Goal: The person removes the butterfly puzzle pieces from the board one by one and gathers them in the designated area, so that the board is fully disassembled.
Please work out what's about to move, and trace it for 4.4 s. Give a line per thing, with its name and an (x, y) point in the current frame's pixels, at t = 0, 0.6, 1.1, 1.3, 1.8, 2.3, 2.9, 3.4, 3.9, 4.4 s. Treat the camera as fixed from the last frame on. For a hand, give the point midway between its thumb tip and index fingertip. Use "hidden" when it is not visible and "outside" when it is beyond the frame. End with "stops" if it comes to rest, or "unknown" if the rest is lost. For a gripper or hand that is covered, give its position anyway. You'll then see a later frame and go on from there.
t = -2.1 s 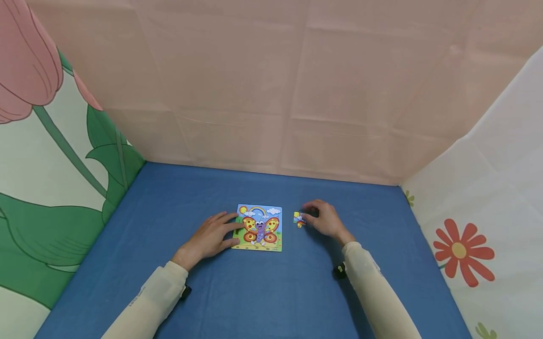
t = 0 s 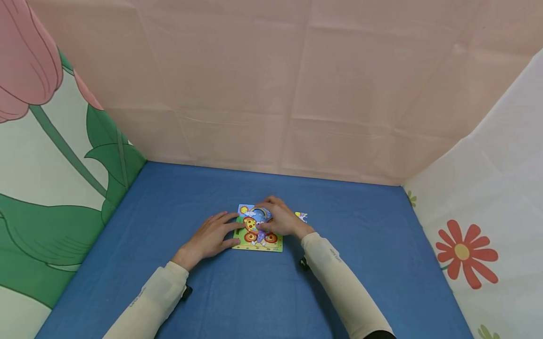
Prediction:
blue jigsaw piece with rainbow: (260, 214) (259, 215) (259, 214) (259, 214) (258, 213) (258, 212) (258, 213) (273, 217) (299, 216) (315, 219)
right hand: (251, 216) (249, 218) (248, 218) (248, 218) (251, 214) (256, 210) (260, 212) (273, 216) (299, 215) (316, 217)

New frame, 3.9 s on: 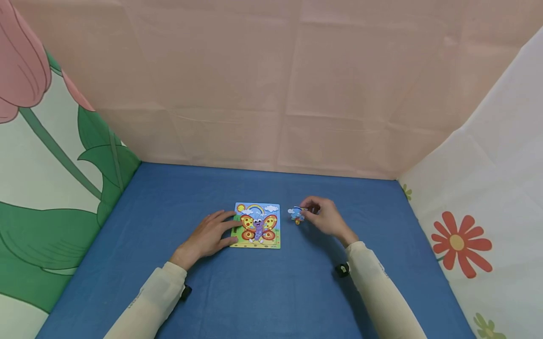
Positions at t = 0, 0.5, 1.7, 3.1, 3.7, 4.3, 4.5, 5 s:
blue jigsaw piece with rainbow: (296, 213) (312, 215) (315, 216) stops
right hand: (296, 212) (313, 213) (315, 213) (315, 212) (305, 208) (285, 211) (280, 213) (269, 215)

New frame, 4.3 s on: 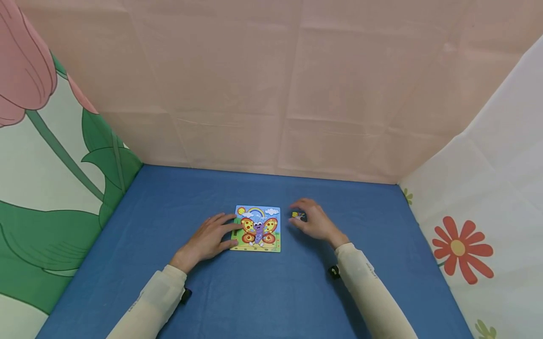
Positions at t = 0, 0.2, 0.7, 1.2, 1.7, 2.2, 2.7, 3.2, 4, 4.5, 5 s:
right hand: (286, 214) (280, 216) (270, 218) (266, 220) (264, 221) (263, 222) (262, 223) (263, 222) (264, 215) (267, 213) (270, 213)

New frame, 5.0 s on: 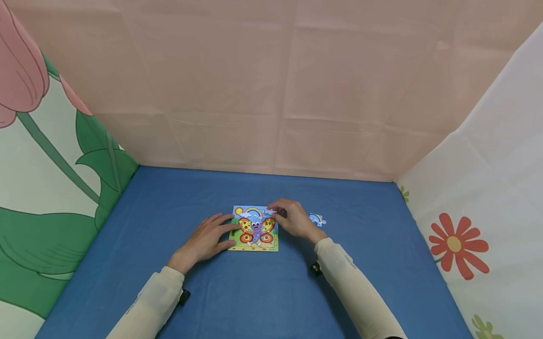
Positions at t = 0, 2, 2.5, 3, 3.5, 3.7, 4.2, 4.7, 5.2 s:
jigsaw piece with cloud and wing tip: (271, 213) (325, 214) (334, 216) (343, 217) (342, 219) (340, 219) stops
right hand: (266, 213) (321, 213) (332, 213) (342, 214) (341, 215) (340, 216) (338, 216) stops

